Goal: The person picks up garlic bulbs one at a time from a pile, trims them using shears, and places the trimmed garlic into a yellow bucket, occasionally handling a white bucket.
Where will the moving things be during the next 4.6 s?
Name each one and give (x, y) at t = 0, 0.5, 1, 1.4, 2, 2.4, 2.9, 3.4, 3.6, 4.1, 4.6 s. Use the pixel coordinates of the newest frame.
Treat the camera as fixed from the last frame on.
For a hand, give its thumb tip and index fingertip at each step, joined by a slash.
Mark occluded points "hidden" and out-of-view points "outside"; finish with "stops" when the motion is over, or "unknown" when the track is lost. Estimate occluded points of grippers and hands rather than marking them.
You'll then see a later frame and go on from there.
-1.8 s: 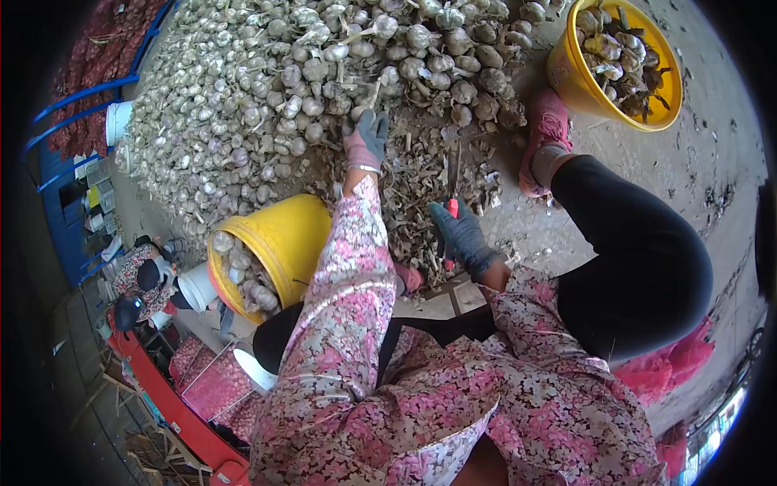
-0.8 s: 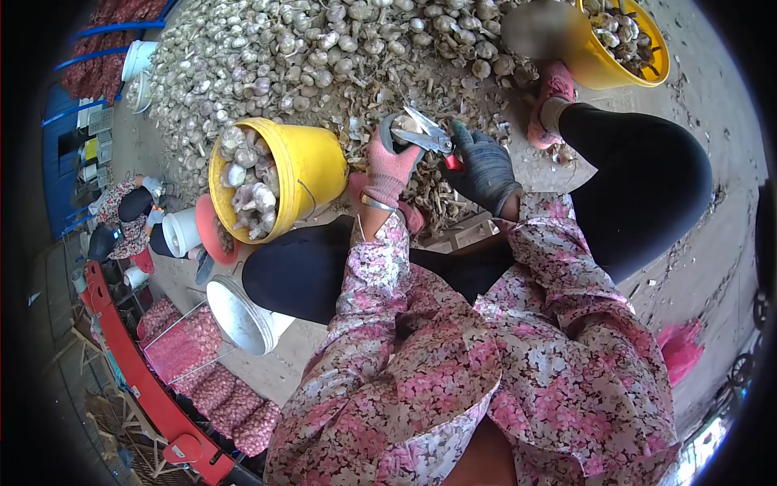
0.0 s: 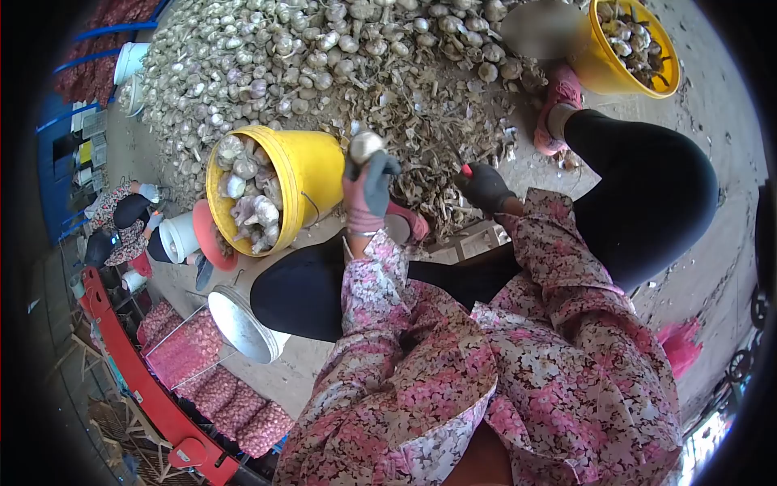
red and blue handled shears: (463, 165) (471, 145) (478, 131) (464, 125) (456, 161) (473, 152) (475, 173) (481, 150) (478, 141) (477, 130) (478, 153)
garlic bulb: hidden hidden (403, 27) (424, 97) (420, 138) (406, 132) (386, 150) hidden hidden hidden hidden
garlic bulb: hidden hidden hidden hidden hidden hidden hidden hidden (435, 23) (437, 50) (409, 120)
left hand: (378, 152)/(372, 136) (382, 55)/(387, 55) (413, 35)/(417, 39) (436, 116)/(424, 94) (436, 154)/(417, 123) (411, 139)/(412, 131) (381, 164)/(382, 140) (402, 55)/(406, 54) (446, 17)/(444, 20) (436, 44)/(436, 47) (420, 126)/(418, 121)
right hand: (458, 175)/(466, 182) (452, 145)/(456, 155) (461, 129)/(461, 134) (474, 143)/(484, 109) (465, 180)/(471, 163) (459, 164)/(465, 164) (454, 179)/(455, 188) (463, 147)/(461, 162) (461, 138)/(457, 151) (462, 127)/(473, 131) (456, 165)/(460, 171)

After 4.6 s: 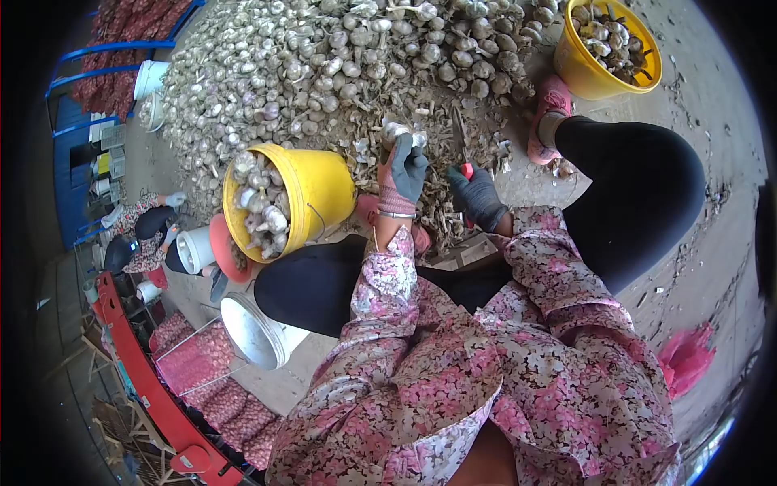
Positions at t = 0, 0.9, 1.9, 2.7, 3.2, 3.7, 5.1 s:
red and blue handled shears: (465, 163) (445, 178) (471, 151) (446, 163) (440, 188) (441, 186) (452, 159)
garlic bulb: (397, 135) (409, 167) hidden hidden hidden hidden hidden
garlic bulb: hidden hidden (426, 51) (410, 139) (408, 172) (409, 175) hidden
left hand: (407, 140)/(405, 135) (430, 178)/(408, 159) (434, 51)/(424, 58) (424, 148)/(400, 127) (429, 185)/(404, 161) (427, 186)/(407, 164) (363, 47)/(346, 40)
right hand: (445, 175)/(450, 181) (451, 189)/(457, 183) (455, 148)/(453, 157) (454, 181)/(464, 151) (439, 205)/(452, 171) (454, 199)/(457, 185) (433, 160)/(438, 168)

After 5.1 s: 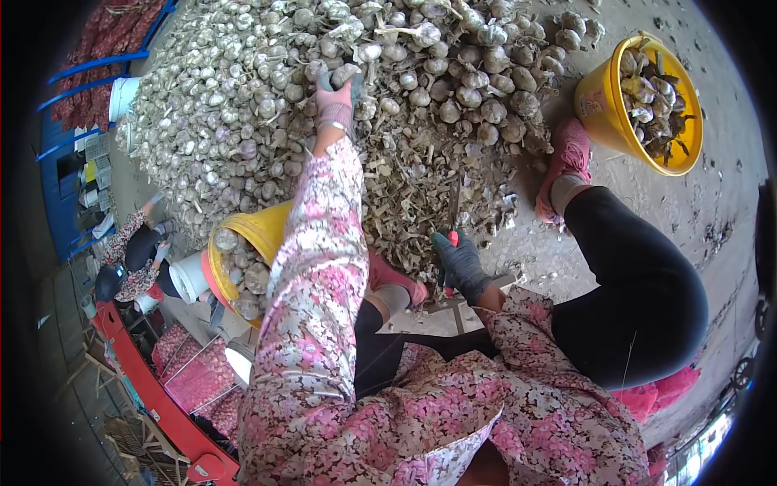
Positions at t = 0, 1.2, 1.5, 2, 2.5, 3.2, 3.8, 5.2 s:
red and blue handled shears: (454, 233) (455, 270) (455, 257) (454, 249) (461, 227) (436, 255) (431, 270) (434, 278)
garlic bulb: (345, 77) (227, 319) (243, 282) hidden hidden hidden hidden hidden
garlic bulb: hidden hidden hidden hidden (362, 108) (396, 222) (381, 235) (397, 248)
left hand: (347, 77)/(326, 68) (243, 320)/(227, 307) (251, 291)/(223, 285) (198, 257)/(186, 246) (375, 111)/(350, 112) (381, 239)/(393, 227) (366, 237)/(385, 227) (418, 262)/(404, 239)
right hand: (433, 235)/(438, 241) (432, 274)/(434, 277) (434, 257)/(434, 261) (435, 248)/(434, 252) (441, 230)/(442, 225) (428, 278)/(439, 252) (428, 291)/(444, 251) (435, 293)/(445, 267)

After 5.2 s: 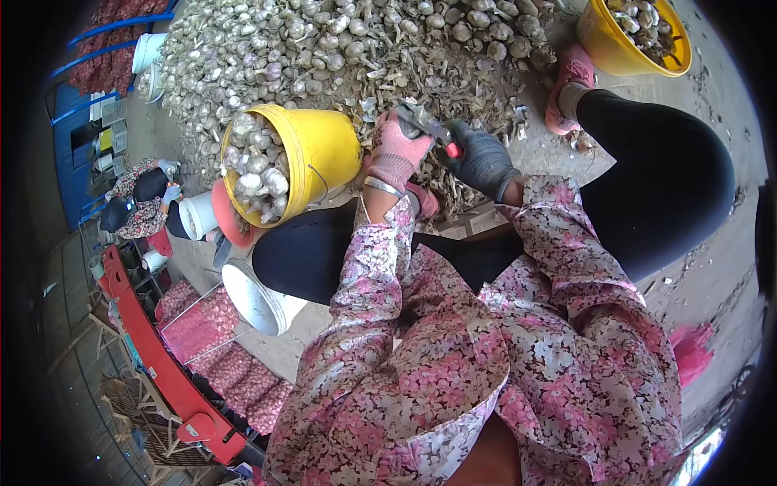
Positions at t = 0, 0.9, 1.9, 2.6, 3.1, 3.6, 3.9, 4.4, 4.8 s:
red and blue handled shears: (444, 140) (478, 118) (467, 112) (472, 137) (495, 130) (497, 119) (503, 108) (473, 102) (489, 126)
garlic bulb: hidden hidden (428, 90) (394, 92) (303, 134) hidden hidden hidden hidden
garlic bulb: hidden hidden hidden hidden hidden hidden (460, 30) (442, 48) (389, 105)
left hand: (429, 132)/(416, 111) (361, 35)/(360, 31) (449, 105)/(429, 80) (398, 99)/(402, 87) (299, 141)/(306, 124) (370, 49)/(365, 36) (466, 38)/(454, 27) (429, 48)/(446, 45) (375, 99)/(393, 90)
right hand: (446, 155)/(456, 130) (462, 113)/(459, 120) (474, 129)/(484, 97) (457, 146)/(469, 147) (474, 129)/(474, 141) (482, 109)/(476, 118) (488, 96)/(480, 103) (459, 105)/(474, 97) (467, 125)/(468, 142)

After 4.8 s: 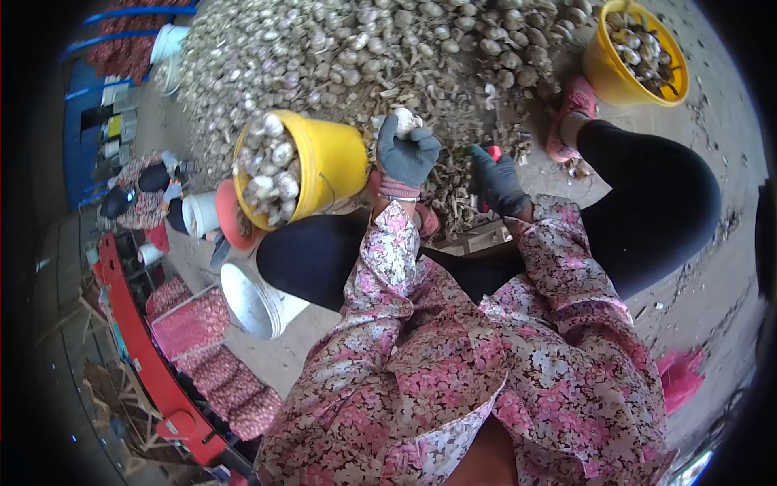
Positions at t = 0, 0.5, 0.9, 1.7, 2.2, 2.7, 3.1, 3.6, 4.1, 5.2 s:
red and blue handled shears: (493, 149) (494, 157) (505, 146) (508, 140) (507, 149) (551, 131) (514, 146) (541, 114) (536, 122) (536, 130)
garlic bulb: hidden hidden hidden (475, 60) outside hidden hidden hidden hidden hidden
small wooden stool: (474, 238) (474, 238) (474, 238) (474, 238) (474, 238) (492, 231) (483, 231) (500, 218) (527, 216) (527, 216)
left hand: (391, 116)/(408, 109) (234, 148)/(222, 143) (472, 69)/(472, 61) (471, 61)/(471, 58) outside (490, 191)/(490, 192) (519, 238)/(520, 234) (541, 239)/(546, 232) (490, 118)/(506, 118) (501, 132)/(454, 105)
right hand: (473, 148)/(472, 163) (473, 151)/(468, 159) (492, 135)/(485, 144) (495, 131)/(486, 140) (494, 135)/(486, 146) (531, 118)/(532, 119) (497, 141)/(509, 149) (526, 112)/(542, 117) (526, 129)/(529, 126) (538, 153)/(543, 110)

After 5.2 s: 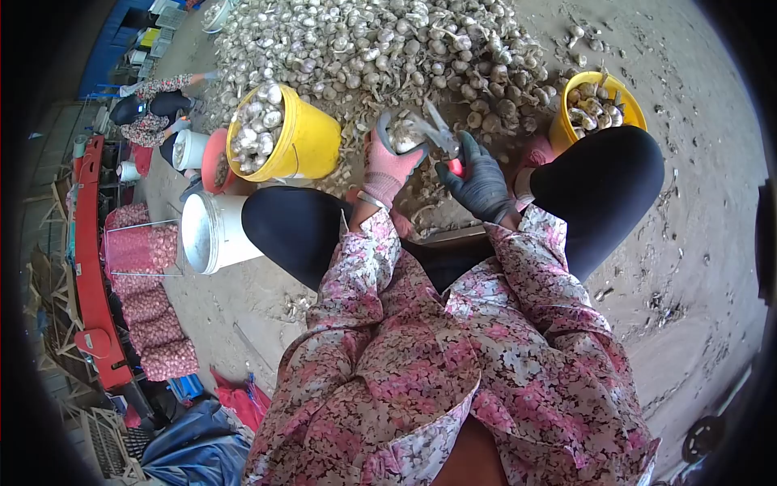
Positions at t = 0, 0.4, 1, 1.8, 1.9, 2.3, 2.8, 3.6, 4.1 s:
red and blue handled shears: (449, 151) (433, 163) (422, 175) (432, 174) (433, 186) (436, 195) (444, 149) (441, 133) (450, 142)
garlic bulb: (404, 131) (402, 141) (399, 154) (336, 150) (298, 147) hidden hidden hidden hidden
garlic bulb: hidden hidden hidden hidden hidden hidden hidden (419, 96) (374, 110)
left hand: (421, 146)/(395, 118) (417, 157)/(384, 117) (410, 167)/(392, 144) (339, 156)/(332, 143) (305, 150)/(292, 139) (226, 140)/(220, 142) (367, 67)/(363, 61) (417, 107)/(411, 94) (376, 113)/(378, 104)
right hand: (444, 167)/(462, 138) (437, 176)/(447, 152) (419, 191)/(431, 165) (425, 185)/(437, 186) (425, 199)/(437, 201) (429, 207)/(440, 210) (431, 148)/(431, 155) (429, 138)/(438, 135) (427, 149)/(427, 150)

